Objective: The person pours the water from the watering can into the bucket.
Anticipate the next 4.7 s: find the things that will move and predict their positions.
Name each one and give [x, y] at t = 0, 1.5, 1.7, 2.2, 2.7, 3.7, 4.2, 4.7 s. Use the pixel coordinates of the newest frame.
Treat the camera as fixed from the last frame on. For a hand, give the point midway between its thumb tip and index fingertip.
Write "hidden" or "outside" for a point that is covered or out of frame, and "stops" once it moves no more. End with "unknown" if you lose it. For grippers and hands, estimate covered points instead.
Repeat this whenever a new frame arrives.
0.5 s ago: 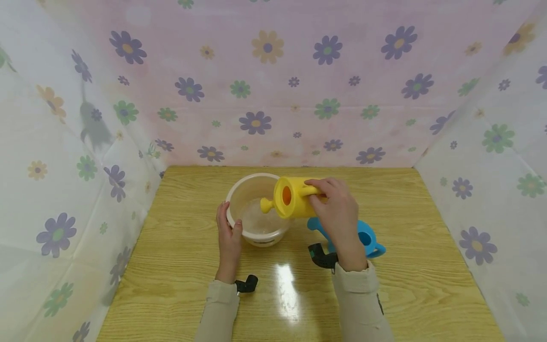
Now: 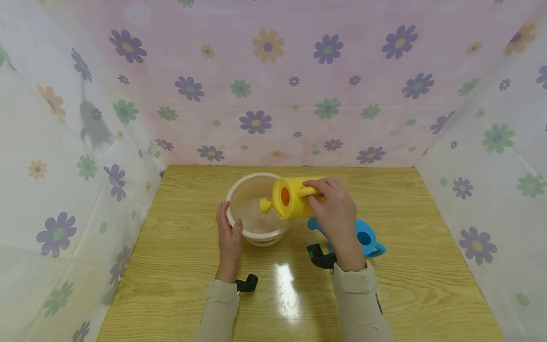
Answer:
yellow watering can: [295, 198] [294, 198] [293, 198] [292, 196] [293, 196] [293, 193] [300, 192] [309, 193]
right hand: [312, 191] [307, 190] [305, 190] [303, 189] [302, 189] [301, 186] [314, 183] [331, 188]

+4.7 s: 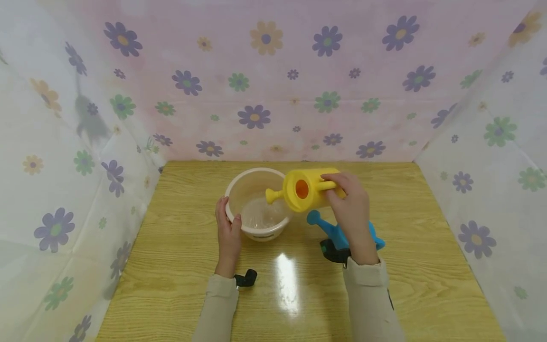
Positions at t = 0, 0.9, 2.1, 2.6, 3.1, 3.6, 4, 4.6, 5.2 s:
yellow watering can: [309, 189] [327, 183] [343, 182] [360, 184] [347, 191] [342, 200] [347, 204] [338, 206] hidden
right hand: [331, 183] [357, 175] [372, 172] [388, 177] [373, 189] [367, 195] [372, 200] [365, 212] unknown

